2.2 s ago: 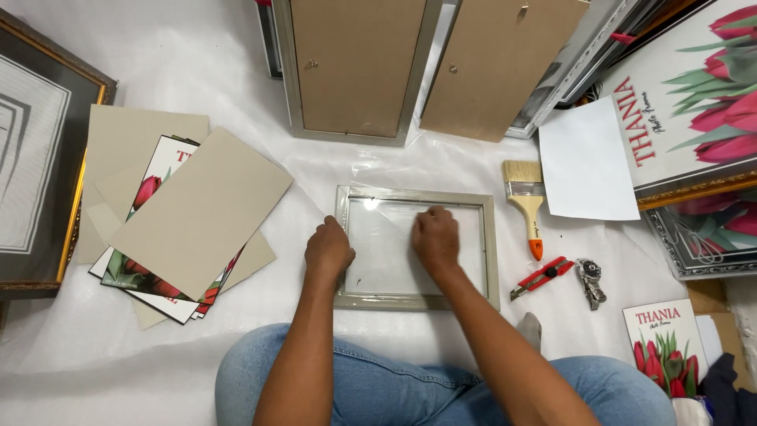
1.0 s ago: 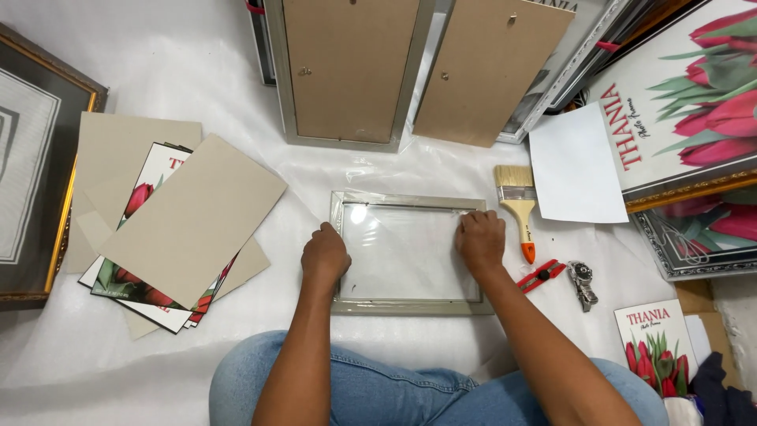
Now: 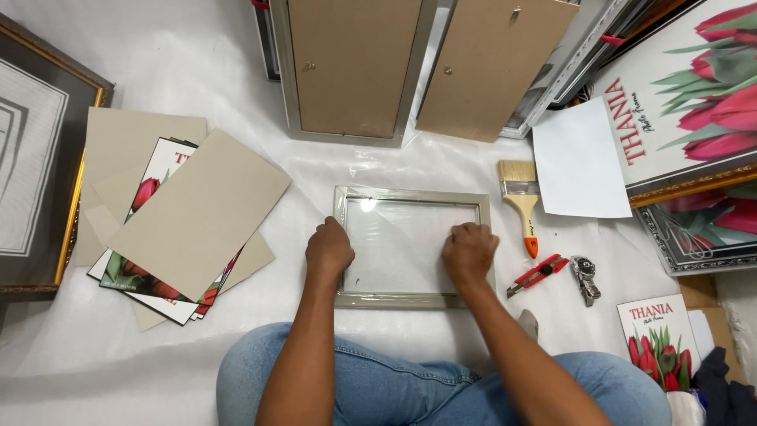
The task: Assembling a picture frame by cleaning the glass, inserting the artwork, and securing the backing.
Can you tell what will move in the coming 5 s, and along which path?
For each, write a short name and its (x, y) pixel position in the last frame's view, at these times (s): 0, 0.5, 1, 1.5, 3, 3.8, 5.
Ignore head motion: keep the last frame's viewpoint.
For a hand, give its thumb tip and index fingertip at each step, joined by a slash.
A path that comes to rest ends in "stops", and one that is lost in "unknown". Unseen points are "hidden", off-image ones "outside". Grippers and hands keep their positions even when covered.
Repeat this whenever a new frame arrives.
right hand: (455, 236)/(453, 234) (409, 276)/(403, 278) (351, 283)/(350, 282) (469, 251)/(471, 251) (407, 255)/(406, 254) (397, 279)/(397, 275) (371, 266)/(371, 268)

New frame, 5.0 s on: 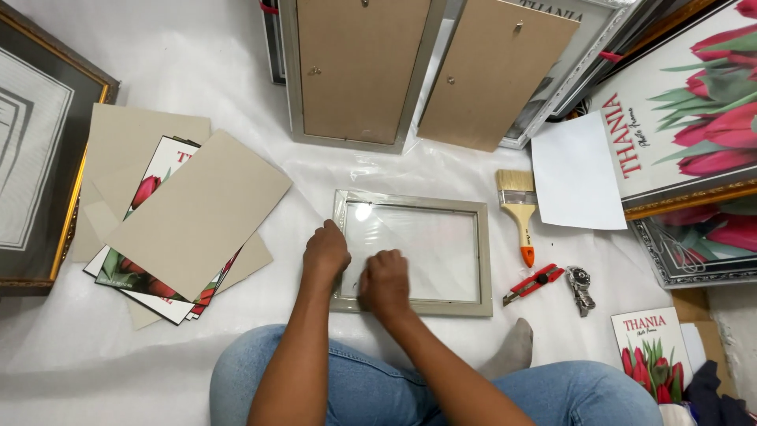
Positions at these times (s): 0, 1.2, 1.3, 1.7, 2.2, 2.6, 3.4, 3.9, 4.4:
red tulip print card with beige back: (200, 215) (200, 215) (200, 215) (200, 215) (197, 210) (204, 209) (397, 149) (439, 209) (419, 255)
left hand: (341, 256)/(330, 237) (341, 251)/(321, 233) (343, 239)/(318, 231) (316, 214)/(289, 204) (304, 215)/(284, 200) (266, 169)/(253, 150) (321, 177)/(299, 164) (331, 186)/(331, 172) (349, 223)/(341, 210)
right hand: (368, 270)/(368, 272) (507, 263)/(507, 255) (505, 255)/(508, 243) (492, 241)/(499, 232) (512, 234)/(518, 225) (512, 231)/(517, 223) (482, 214)/(465, 205) (538, 219)/(522, 197) (492, 270)/(491, 273)

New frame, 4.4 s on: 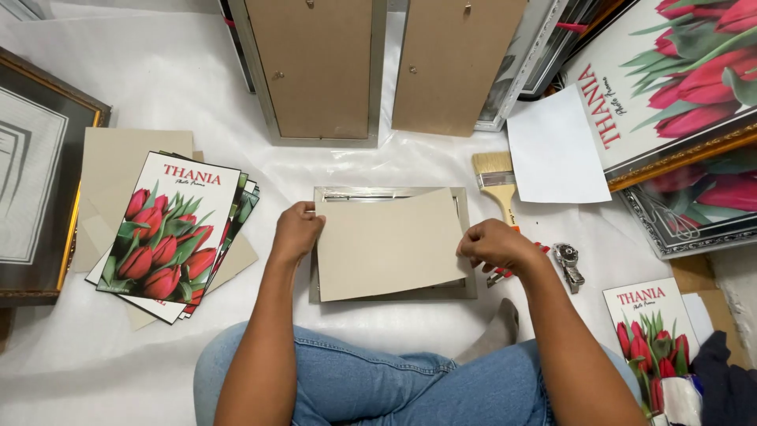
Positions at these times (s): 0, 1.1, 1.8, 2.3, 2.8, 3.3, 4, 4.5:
clear plastic film: hidden (345, 174) (345, 174) (345, 174) (345, 174) (369, 173) (402, 166) (383, 225)
left hand: (325, 220)/(318, 208) (323, 255)/(306, 247) (326, 260)/(306, 252) (326, 260)/(306, 252) (328, 257)/(307, 246) (335, 159)/(316, 152) (350, 178)/(341, 154) (345, 254)/(348, 252)
right hand: (462, 252)/(463, 256) (445, 253)/(470, 245) (445, 252)/(470, 238) (445, 254)/(470, 236) (446, 253)/(470, 237) (440, 230)/(456, 223) (430, 217)/(452, 193) (402, 251)/(391, 228)

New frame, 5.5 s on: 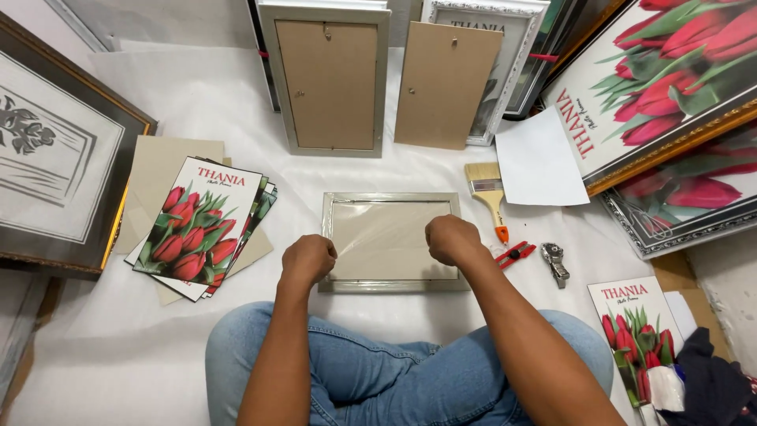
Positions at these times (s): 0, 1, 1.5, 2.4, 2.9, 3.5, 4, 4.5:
brown backing board with metal hangers: (445, 86) (445, 86) (445, 86) (428, 84) (424, 103) (403, 171) (410, 192) (390, 217)
clear plastic film: (381, 239) (385, 225) (386, 229) (379, 230) (376, 227) (389, 252) stops
left hand: (324, 261)/(330, 264) (382, 275)/(370, 228) (394, 289)/(402, 254) (391, 287)/(398, 256) (395, 277)/(389, 283) (360, 216)/(358, 208) (378, 233)/(375, 228) (403, 313)/(388, 268)
right hand: (442, 247)/(434, 247) (417, 233)/(419, 222) (418, 239)/(418, 225) (439, 74)/(443, 26) (445, 77)/(452, 84) (461, 179)/(470, 170) (445, 179)/(456, 164) (405, 196)/(408, 187)

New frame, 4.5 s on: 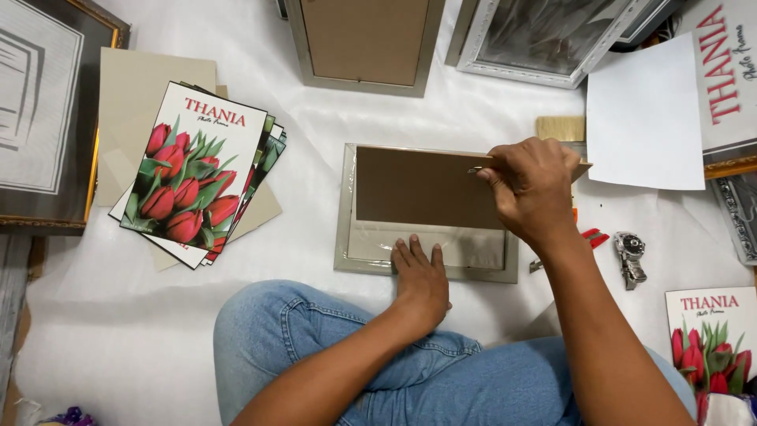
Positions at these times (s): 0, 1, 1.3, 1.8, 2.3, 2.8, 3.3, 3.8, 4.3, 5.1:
brown backing board with metal hangers: (450, 189) (436, 209) (436, 211) (434, 212) (432, 216) (432, 214) (430, 213) (430, 213) (431, 216) (441, 216)
left hand: (447, 307)/(434, 247) (453, 306)/(431, 262) (456, 311)/(434, 266) (455, 306)/(447, 252) (452, 304)/(446, 248) (358, 203)/(340, 190) (358, 205)/(339, 190) (357, 206)/(341, 195) (362, 205)/(340, 186) (358, 177)/(340, 161)
right hand: (480, 169)/(488, 159) (460, 195)/(458, 165) (460, 196)/(458, 165) (456, 196)/(455, 159) (449, 215)/(453, 171) (517, 220)/(521, 211) (517, 228)/(509, 217) (508, 220)/(509, 211) (500, 223)/(511, 227) (518, 201)/(514, 198)

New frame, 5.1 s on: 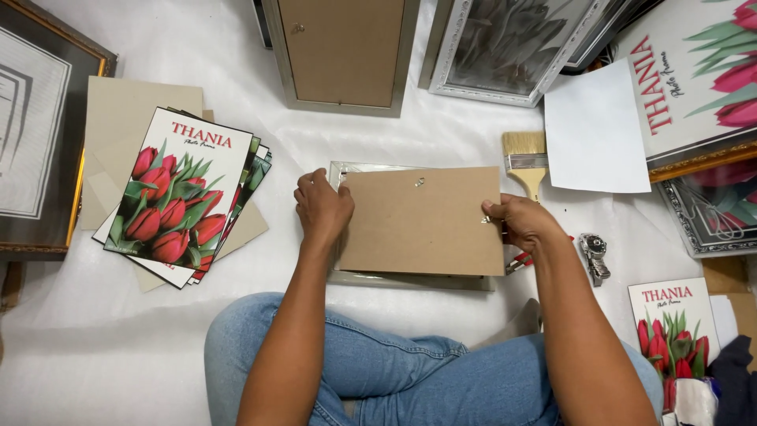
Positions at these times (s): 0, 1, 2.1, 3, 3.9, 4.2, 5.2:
brown backing board with metal hangers: (421, 221) (544, 126) (416, 223) stops
left hand: (343, 188)/(325, 175) (409, 252)/(393, 208) (437, 312)/(415, 295) (430, 296)/(419, 296) (424, 302)/(420, 299) (419, 300)/(411, 299) (336, 227)/(328, 226)
right hand: (489, 204)/(485, 202) (623, 147)/(615, 139) (481, 207)/(491, 200) (449, 278)/(428, 228) (443, 275)/(423, 228) (450, 275)/(422, 228) (453, 277)/(423, 231)

